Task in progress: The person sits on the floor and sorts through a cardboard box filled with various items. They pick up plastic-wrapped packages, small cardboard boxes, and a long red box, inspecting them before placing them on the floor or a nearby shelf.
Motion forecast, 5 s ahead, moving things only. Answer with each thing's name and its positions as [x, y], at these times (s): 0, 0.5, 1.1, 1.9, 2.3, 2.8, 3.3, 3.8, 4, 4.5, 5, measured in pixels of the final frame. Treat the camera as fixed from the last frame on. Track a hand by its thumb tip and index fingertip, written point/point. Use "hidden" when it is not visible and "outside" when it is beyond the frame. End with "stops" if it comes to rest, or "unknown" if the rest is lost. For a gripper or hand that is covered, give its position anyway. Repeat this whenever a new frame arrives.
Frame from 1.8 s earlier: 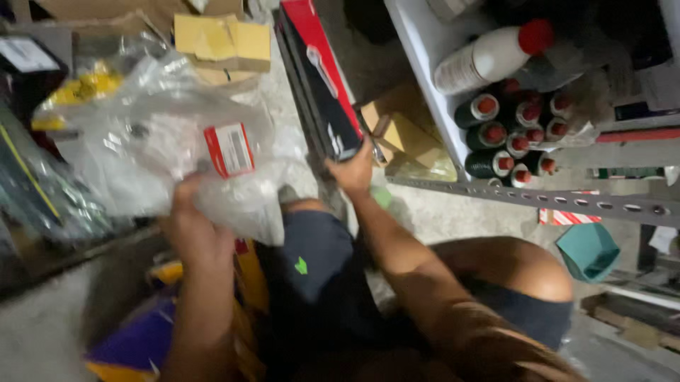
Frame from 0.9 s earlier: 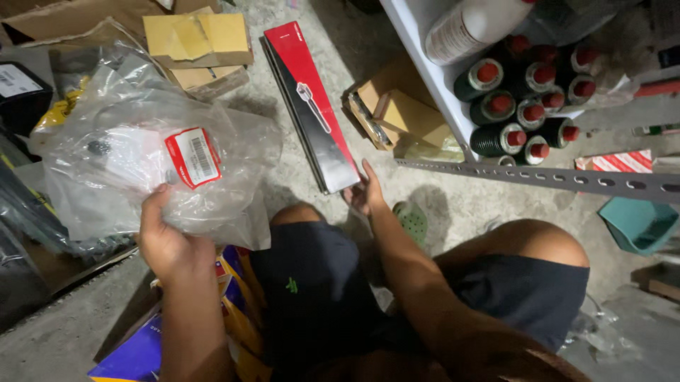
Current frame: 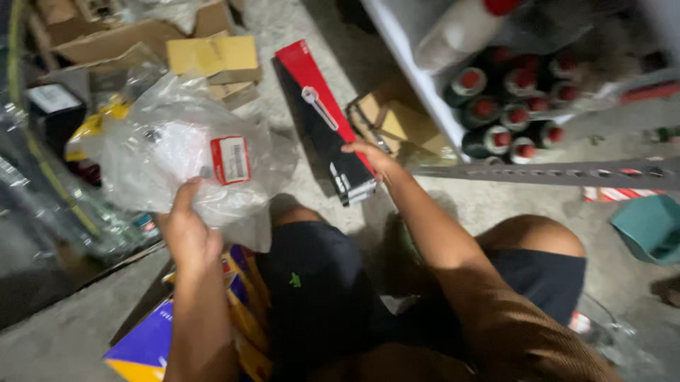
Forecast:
clear plastic part bag with red label: [197, 157] [259, 124] [287, 134] [275, 132] stops
long red and black box: [324, 119] [383, 139] [462, 211] [601, 354] outside [667, 347] [642, 336] outside outside [570, 199] [558, 189]
left hand: [196, 183]/[172, 164] [258, 143]/[245, 123] [284, 87]/[268, 93] [596, 227]/[579, 215] outside outside outside outside [674, 200]/[662, 200] [460, 184]/[454, 187] [429, 171]/[423, 175]
right hand: [337, 146]/[329, 146] [445, 231]/[423, 181] [527, 330]/[480, 256] outside outside outside outside outside outside [562, 213]/[568, 202] [541, 202]/[564, 200]

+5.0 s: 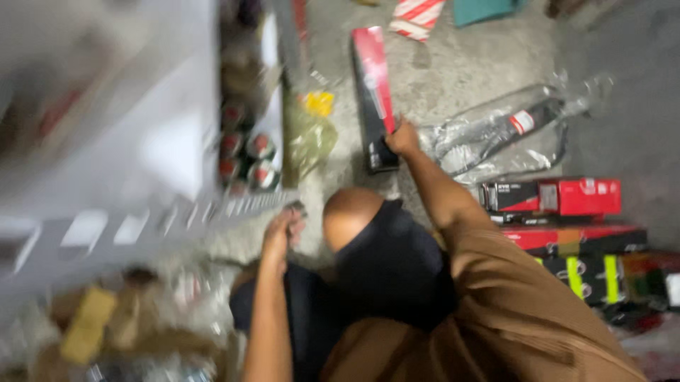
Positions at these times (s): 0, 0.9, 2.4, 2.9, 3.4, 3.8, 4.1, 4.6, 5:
long red and black box: [375, 98] [349, 91] stops
tan Honda parts box with tape patch: [89, 324] [89, 324] [89, 324] [107, 322] [124, 320] [96, 357] outside outside outside
left hand: [289, 210]/[297, 209] outside outside outside outside outside outside outside outside
right hand: [377, 120]/[388, 97] [133, 301]/[113, 281] [145, 312]/[117, 304] [131, 373]/[100, 347] [144, 311]/[100, 311] [135, 340]/[85, 322] outside outside/[43, 361] outside

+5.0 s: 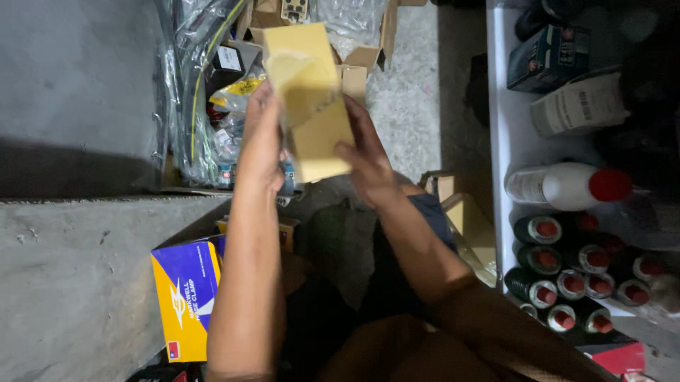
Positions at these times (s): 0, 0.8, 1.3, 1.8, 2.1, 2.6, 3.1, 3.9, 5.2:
tan Honda parts box with tape patch: [308, 101] [291, 89] [294, 64] [276, 83] [306, 97] [316, 108] [289, 83] [273, 73] [320, 85]
tan Honda parts box: [467, 225] [467, 225] [458, 222] [399, 91] [381, 89] [378, 131] [379, 90] [365, 65] [420, 57]
left hand: [269, 88]/[279, 83] [262, 88]/[265, 70] [284, 82]/[239, 34] [263, 99]/[223, 54] [287, 102]/[259, 57] [297, 97]/[305, 82] [250, 84]/[289, 70] [230, 80]/[265, 56] [284, 78]/[319, 63]
right hand: [348, 146]/[340, 98] [373, 150]/[362, 123] [429, 234]/[459, 215] [415, 89]/[438, 60] [401, 61]/[410, 48] [389, 80]/[361, 80] [403, 87]/[367, 79] [383, 66]/[412, 23] [357, 98]/[410, 56]

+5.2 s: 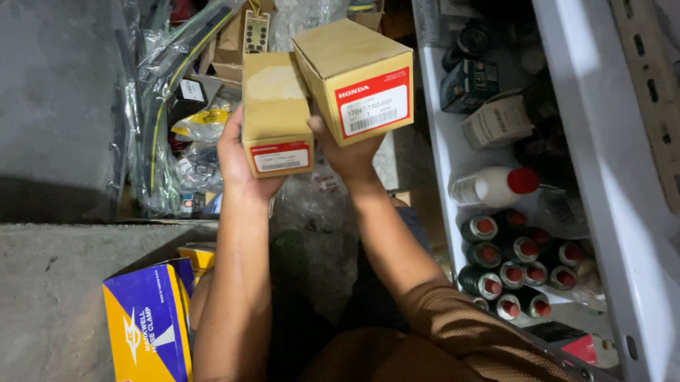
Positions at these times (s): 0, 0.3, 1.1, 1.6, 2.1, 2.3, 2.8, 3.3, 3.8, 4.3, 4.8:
tan Honda parts box with tape patch: [276, 111] [260, 113] [232, 118] [246, 111] [266, 136] [268, 162] hidden hidden hidden hidden [344, 178]
tan Honda parts box: [353, 80] [334, 95] [289, 93] [335, 78] [295, 89] [281, 105] [256, 144] [332, 161] [302, 174] [316, 180] [366, 177]
left hand: [242, 105]/[275, 92] [227, 106]/[266, 95] [224, 102]/[251, 83] [229, 100]/[268, 87] [252, 107]/[283, 93] [206, 98]/[268, 81] [184, 129]/[204, 101] [292, 138]/[306, 137] [265, 151]/[268, 138] [287, 153]/[276, 137] [354, 180]/[346, 164]
right hand: [308, 120]/[350, 84] [386, 146]/[382, 84] [322, 133]/[333, 38] [340, 99]/[376, 49] [378, 111]/[356, 53] [347, 121]/[327, 71] [267, 189]/[274, 128] [347, 190]/[351, 150] [368, 224]/[371, 204] [366, 213]/[370, 204] [384, 195]/[360, 195]

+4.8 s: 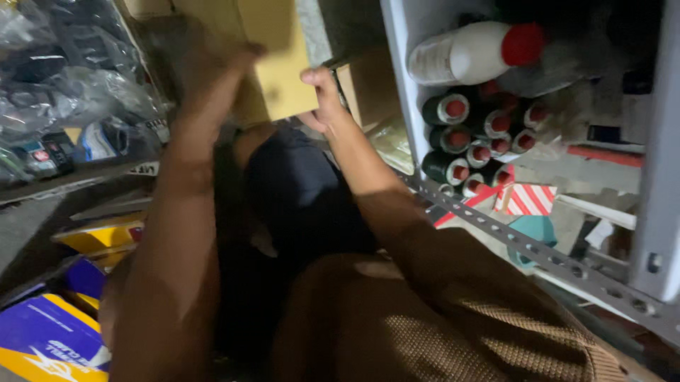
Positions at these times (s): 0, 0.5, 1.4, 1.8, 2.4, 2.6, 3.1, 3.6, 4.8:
clear plastic part bag with red label: [201, 83] [201, 83] [201, 83] [191, 79] [198, 68] [216, 63] [262, 18] [289, 4] outside
tan Honda parts box with tape patch: [239, 69] [353, 92] [320, 81] [320, 81] [320, 81] [320, 81] hidden hidden hidden
tan Honda parts box: [276, 58] [377, 83] [350, 76] [350, 76] [350, 76] [350, 76] hidden hidden hidden
left hand: [258, 56]/[237, 28] [268, 16]/outside outside outside outside outside outside outside outside
right hand: [306, 69]/[273, 75] [389, 82]/[376, 85] [242, 15]/outside [186, 69]/[185, 79] [198, 60]/[199, 38] [217, 45]/[215, 24] [275, 11]/outside outside/[306, 1] outside

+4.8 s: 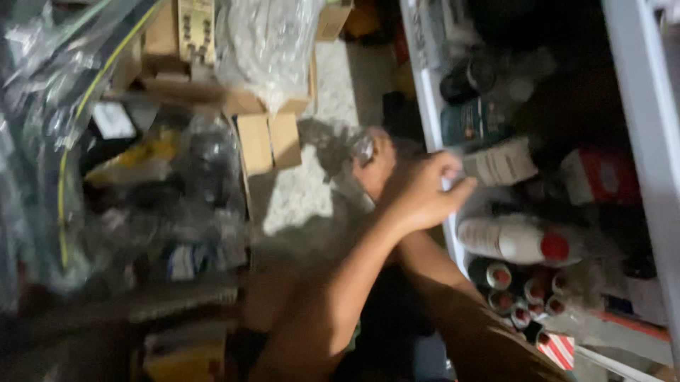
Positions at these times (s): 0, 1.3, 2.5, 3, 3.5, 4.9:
clear plastic part bag with red label: [356, 159] [369, 146] stops
large translucent plastic bag: [266, 45] [295, 30] [286, 45] [287, 55] [253, 53] [257, 47]
small colorful packaged part: hidden hidden hidden [276, 54] hidden [195, 19]
left hand: [470, 176]/[450, 169] [285, 83]/[253, 40] [305, 86]/[278, 27] [264, 133]/[249, 113] [308, 74]/[275, 48] [189, 24]/outside
right hand: [347, 148]/[365, 123] [359, 23]/[347, 18] [346, 64]/[337, 59] [364, 86]/[343, 61] [343, 91]/[338, 68] [343, 109]/[335, 85]

